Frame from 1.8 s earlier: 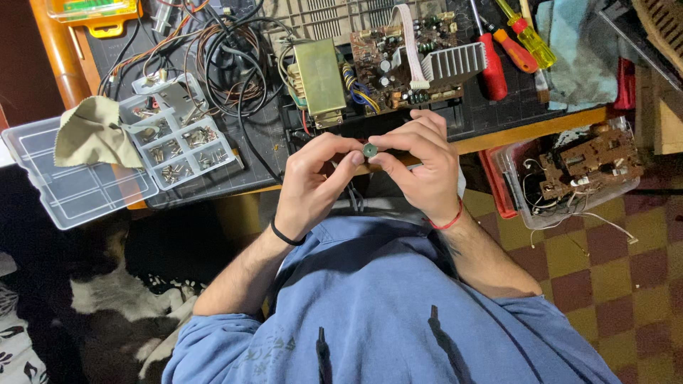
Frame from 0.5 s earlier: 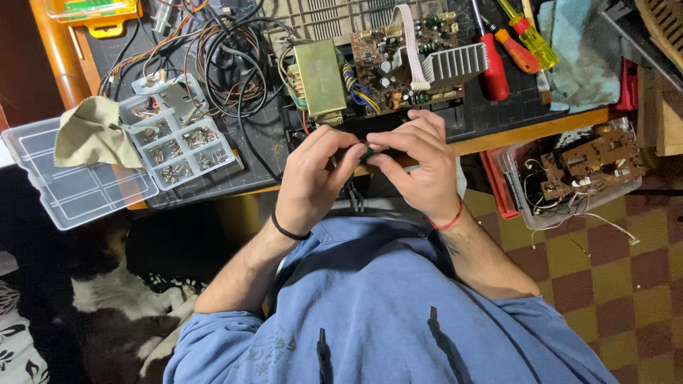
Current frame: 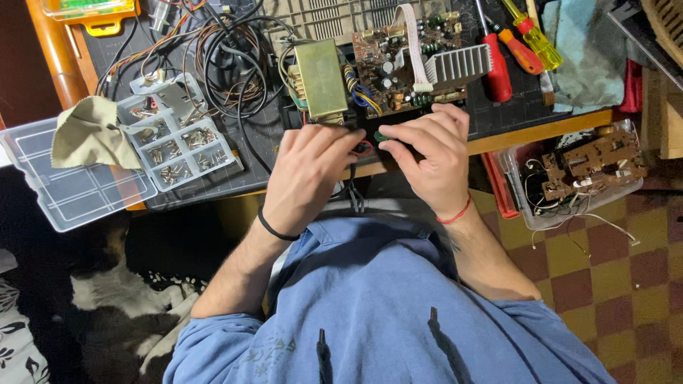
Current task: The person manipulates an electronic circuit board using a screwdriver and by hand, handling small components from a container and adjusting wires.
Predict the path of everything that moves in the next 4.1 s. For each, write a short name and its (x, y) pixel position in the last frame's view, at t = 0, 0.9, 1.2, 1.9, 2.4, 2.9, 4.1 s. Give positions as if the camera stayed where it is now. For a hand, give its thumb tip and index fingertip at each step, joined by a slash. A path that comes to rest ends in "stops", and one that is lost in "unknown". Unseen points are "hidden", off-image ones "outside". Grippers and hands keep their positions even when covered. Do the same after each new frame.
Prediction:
small round green and brown circuit board: (381, 135) (360, 137) (360, 138) (360, 139) (359, 142) (359, 142) (361, 136)
left hand: (356, 153)/(362, 137) (340, 142)/(353, 151) (343, 143)/(355, 151) (354, 150)/(357, 149) (352, 151)/(355, 151) (353, 150)/(355, 151) (344, 147)/(358, 149)
right hand: (380, 138)/(381, 127) (361, 141)/(368, 136) (363, 140)/(368, 135) (368, 146)/(368, 151) (368, 143)/(367, 147) (367, 142)/(366, 149) (370, 139)/(369, 144)

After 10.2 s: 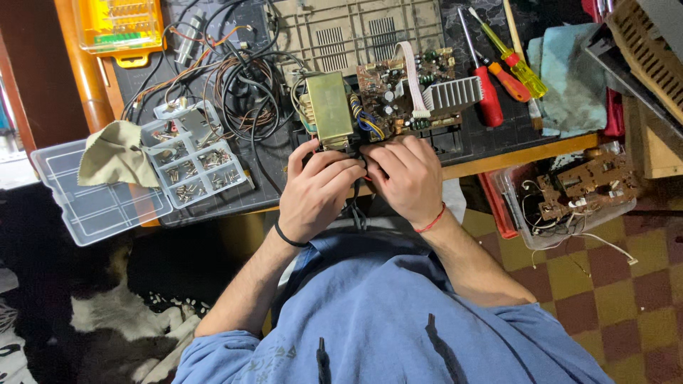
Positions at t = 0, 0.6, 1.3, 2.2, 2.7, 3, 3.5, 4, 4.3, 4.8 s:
right hand: (371, 155)/(371, 155) (369, 166)/(372, 167) (371, 165)/(366, 160) (372, 164)/(367, 155) (370, 165)/(371, 167) (372, 168)/(373, 169) (374, 168)/(371, 171) (377, 166)/(374, 165) stops

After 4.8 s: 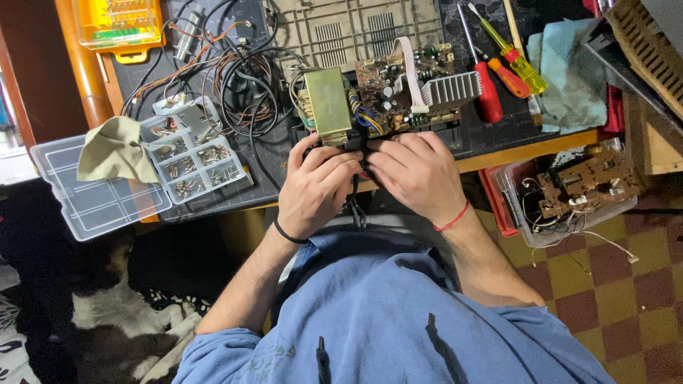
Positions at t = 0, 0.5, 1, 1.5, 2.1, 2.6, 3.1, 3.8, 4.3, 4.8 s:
small round green and brown circuit board: hidden hidden (378, 150) (371, 166) (375, 168) (373, 167) stops
left hand: (350, 165)/(359, 169) (349, 165)/(358, 171) (357, 168)/(362, 162) (369, 172)/(366, 170) (366, 166)/(371, 159) (363, 162)/(368, 156) (362, 163)/(359, 151) (360, 164)/(363, 150) (364, 166)/(361, 163) (364, 166)/(361, 165)
right hand: (372, 159)/(372, 159) (370, 160)/(371, 161) (384, 148)/(390, 135) (379, 161)/(370, 160) (378, 164)/(378, 162) (379, 164)/(372, 153) (377, 163)/(375, 155) (377, 163)/(374, 154) (374, 165)/(370, 159) (374, 163)/(369, 157)

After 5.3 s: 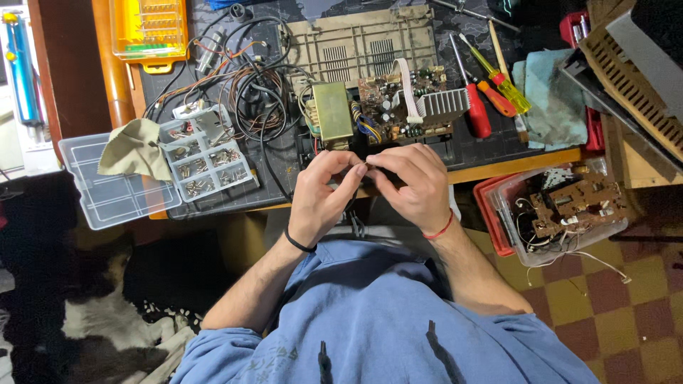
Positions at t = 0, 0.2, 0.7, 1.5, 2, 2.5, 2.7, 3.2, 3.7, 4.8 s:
left hand: (361, 163)/(361, 166) (356, 161)/(361, 154) (351, 169)/(357, 162) (343, 162)/(352, 167) (343, 164)/(356, 165) (342, 162)/(358, 163) (342, 162)/(359, 163) (344, 162)/(357, 166) (344, 164)/(356, 168) (349, 172)/(361, 169)

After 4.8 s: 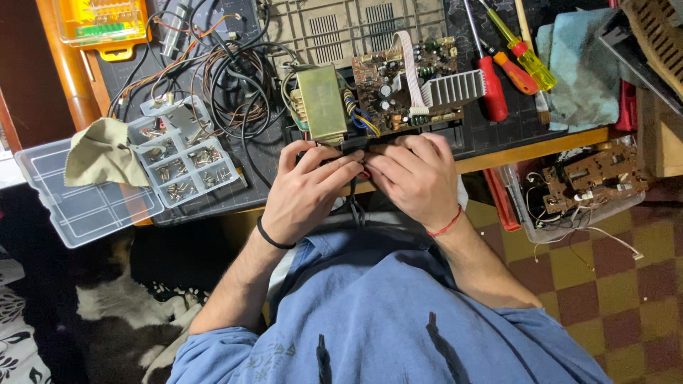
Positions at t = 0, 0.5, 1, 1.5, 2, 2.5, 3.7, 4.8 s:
thin red and black wire: (365, 175) hidden hidden hidden hidden hidden (350, 166) (350, 166)
left hand: (343, 173)/(357, 170) (345, 173)/(355, 174) (346, 172)/(355, 171) (347, 173)/(357, 170) (348, 168)/(358, 166) (350, 169)/(361, 168) (246, 211)/(254, 202) (204, 216)/(202, 208)
right hand: (370, 161)/(372, 163) (369, 162)/(370, 161) (372, 161)/(368, 162) (372, 160)/(368, 161) (370, 160)/(369, 160) (384, 162)/(383, 154) (388, 196)/(378, 171) (205, 200)/(201, 201)

